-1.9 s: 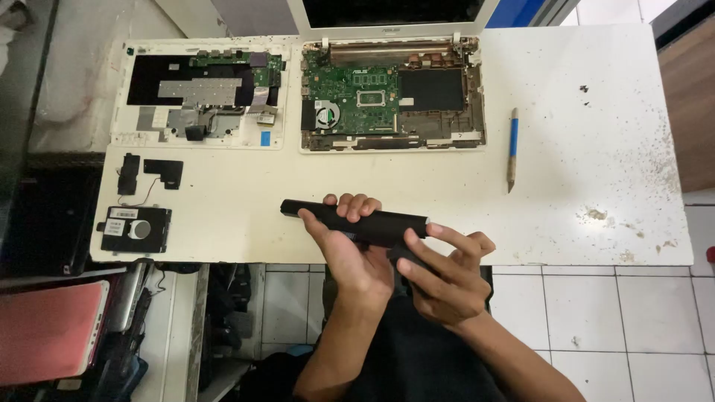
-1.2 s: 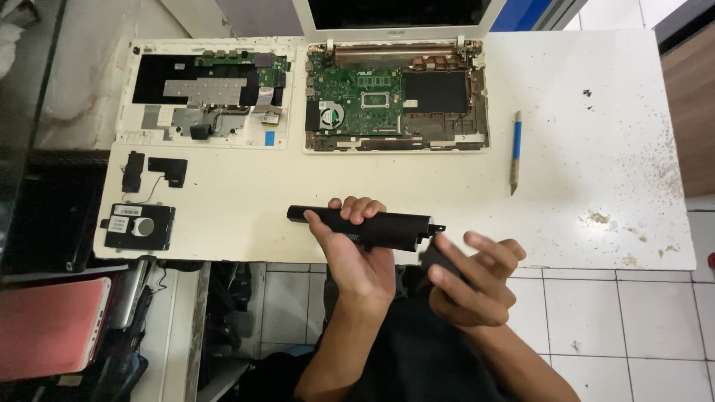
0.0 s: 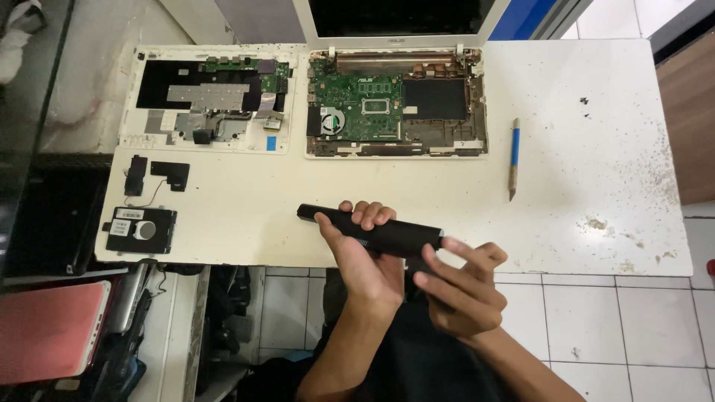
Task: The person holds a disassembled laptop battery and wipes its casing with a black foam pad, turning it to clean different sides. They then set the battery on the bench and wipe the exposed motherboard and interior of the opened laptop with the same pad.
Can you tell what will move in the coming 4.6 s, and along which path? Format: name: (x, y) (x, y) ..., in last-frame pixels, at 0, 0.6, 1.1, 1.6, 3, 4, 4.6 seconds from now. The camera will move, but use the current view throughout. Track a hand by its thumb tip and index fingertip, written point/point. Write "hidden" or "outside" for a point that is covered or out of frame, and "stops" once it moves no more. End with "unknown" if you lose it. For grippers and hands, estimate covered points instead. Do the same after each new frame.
black laptop battery: (373, 231) (373, 230) (367, 232) (373, 239) (375, 240) (351, 234) (331, 230)
black foam pad: (425, 274) (474, 264) (461, 270) (461, 280) (457, 278) (453, 259) (440, 264)
left hand: (318, 211)/(344, 211) (318, 209)/(346, 212) (309, 206)/(346, 207) (318, 208)/(351, 212) (322, 210)/(352, 213) (297, 204)/(329, 208) (273, 214)/(307, 213)
right hand: (439, 273)/(416, 277) (478, 242)/(470, 252) (452, 277)/(446, 260) (461, 278)/(450, 267) (455, 275)/(454, 270) (446, 260)/(445, 249) (438, 257)/(437, 254)

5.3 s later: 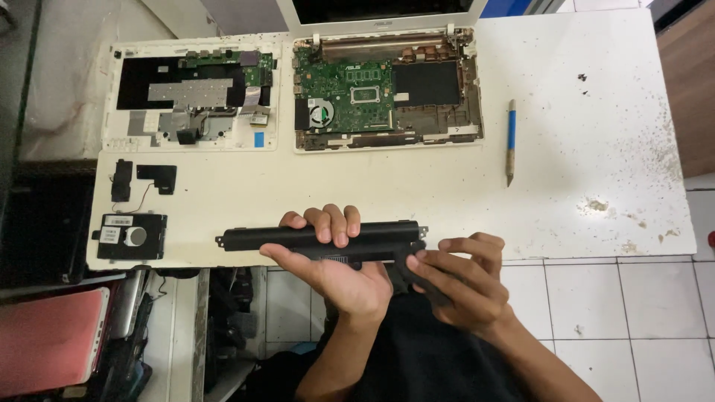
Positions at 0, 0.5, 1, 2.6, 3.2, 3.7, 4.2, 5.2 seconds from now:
black laptop battery: (324, 241) (347, 233) (321, 233) (364, 235) (388, 238) (353, 241) (385, 238) (346, 240)
black foam pad: (422, 275) (472, 297) (546, 240) (410, 252) (364, 240) (391, 251) (368, 258) (392, 258)
left hand: (265, 245)/(304, 228) (284, 216)/(314, 215) (257, 236)/(304, 219) (301, 251)/(339, 217) (336, 257)/(367, 227) (297, 266)/(336, 211) (329, 255)/(365, 210) (296, 262)/(327, 209)
right hand: (416, 277)/(411, 261) (460, 297)/(456, 279) (561, 225)/(522, 234) (425, 292)/(410, 266) (398, 256)/(388, 247) (422, 269)/(397, 266) (411, 269)/(379, 268) (428, 276)/(404, 274)

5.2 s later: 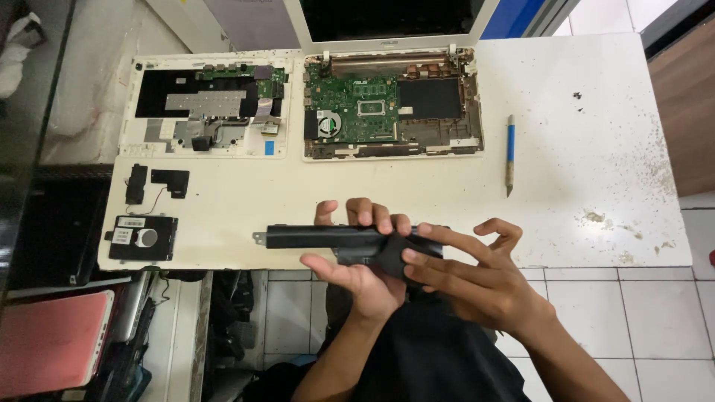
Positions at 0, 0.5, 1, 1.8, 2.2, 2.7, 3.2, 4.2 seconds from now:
black laptop battery: (352, 240) (378, 238) (349, 226) (357, 240) (347, 244) (372, 243) (347, 245) (373, 263)
black foam pad: (397, 258) (374, 254) (427, 214) (433, 243) (417, 244) (388, 244) (413, 265) (447, 256)
left hand: (304, 260)/(335, 211) (329, 238)/(358, 213) (292, 227)/(319, 194) (302, 246)/(347, 222) (290, 262)/(341, 234) (325, 253)/(379, 227) (294, 253)/(356, 246) (407, 270)/(395, 261)
right hand: (430, 275)/(408, 273) (421, 266)/(387, 272) (443, 238)/(426, 230) (427, 253)/(417, 222) (420, 260)/(417, 245) (393, 260)/(396, 248) (413, 285)/(421, 257) (453, 271)/(441, 234)

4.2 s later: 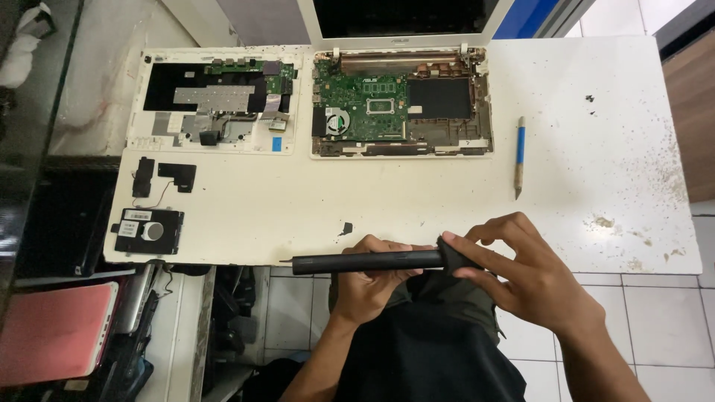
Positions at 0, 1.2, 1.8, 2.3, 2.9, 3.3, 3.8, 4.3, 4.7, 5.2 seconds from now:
black laptop battery: (380, 261) (389, 239) (426, 236) (381, 239) (394, 240) (373, 264) (395, 265) (438, 253) (490, 250) (386, 219)
black foam pad: (456, 257) (398, 234) (364, 234) (392, 237) (419, 231) (465, 237) (437, 259) (378, 259) (350, 235) (479, 209)
left hand: (415, 269)/(402, 260) (431, 258)/(421, 241) (435, 248)/(424, 231) (432, 248)/(424, 241) (419, 243)/(404, 235) (405, 260)/(384, 259) (422, 265)/(398, 260) (427, 263)/(408, 255) (438, 259)/(414, 229) (420, 251)/(396, 181)
right hand: (461, 271)/(450, 235) (397, 248)/(393, 222) (367, 252)/(366, 226) (392, 252)/(394, 223) (425, 227)/(423, 221) (463, 250)/(465, 219) (432, 281)/(432, 243) (385, 272)/(377, 233) (372, 234)/(352, 216) (474, 200)/(459, 195)

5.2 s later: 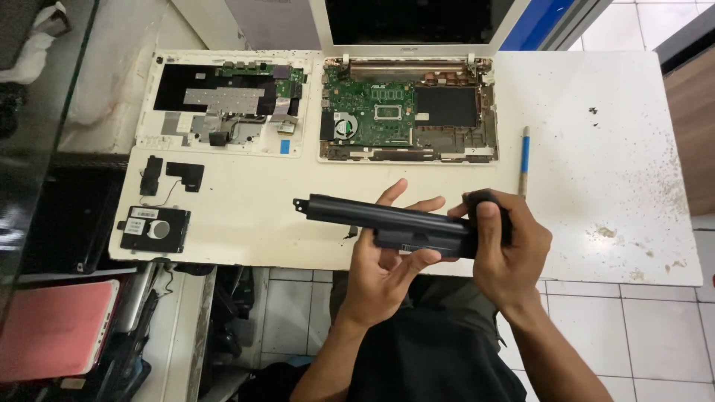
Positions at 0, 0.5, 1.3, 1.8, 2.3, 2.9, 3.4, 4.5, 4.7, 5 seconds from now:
black laptop battery: (397, 222) (376, 201) (411, 208) (422, 224) (424, 221) (417, 226) (376, 217) (408, 230) (423, 247) (420, 229)
black foam pad: (489, 214) (452, 221) (521, 196) (455, 222) (429, 221) (413, 237) (393, 280) (411, 266) (458, 180) (445, 223)
left hand: (431, 254)/(408, 185) (361, 218)/(402, 186) (404, 233)/(423, 216) (419, 243)/(430, 227) (419, 242)/(432, 231) (388, 228)/(443, 238) (344, 219)/(397, 203) (365, 223)/(438, 237) (396, 237)/(451, 244) (440, 261)/(432, 234)
right hand: (485, 205)/(469, 200) (460, 219)/(437, 218) (502, 202)/(517, 189) (463, 215)/(446, 210) (437, 225)/(425, 217) (430, 245)/(421, 233) (403, 282)/(389, 276) (422, 273)/(403, 269) (490, 183)/(449, 189) (462, 218)/(440, 218)

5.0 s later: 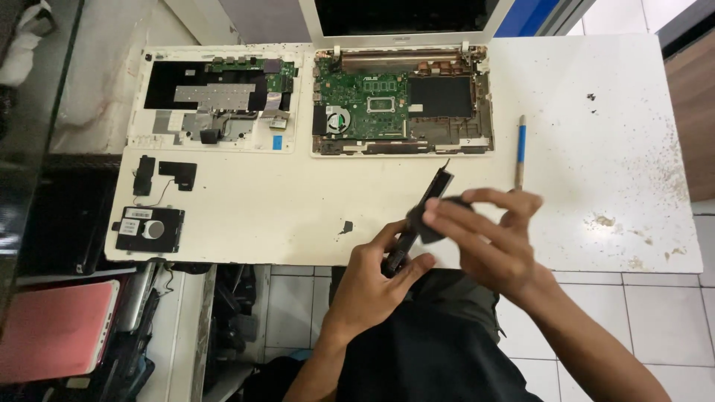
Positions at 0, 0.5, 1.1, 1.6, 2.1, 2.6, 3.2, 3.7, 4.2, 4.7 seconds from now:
black laptop battery: (413, 224) (421, 226) (423, 225) (423, 227) (417, 227) (424, 233) (437, 240) (430, 233) (432, 238) (439, 238)
black foam pad: (438, 218) (439, 225) (419, 231) (434, 222) (432, 235) (429, 221) (494, 221) (482, 237) (461, 269) (451, 261)
left hand: (434, 257)/(426, 229) (432, 255)/(425, 224) (432, 252)/(421, 229) (432, 252)/(424, 228) (421, 258)/(421, 226) (436, 260)/(428, 241) (439, 265)/(434, 226) (421, 253)/(418, 219) (417, 255)/(421, 223) (422, 257)/(420, 222)
right hand: (456, 213)/(432, 213) (454, 222)/(428, 220) (440, 228)/(426, 220) (453, 224)/(439, 215) (450, 239)/(430, 235) (475, 232)/(447, 204) (501, 223)/(498, 220) (507, 239)/(491, 233) (459, 257)/(455, 254) (474, 255)/(454, 254)

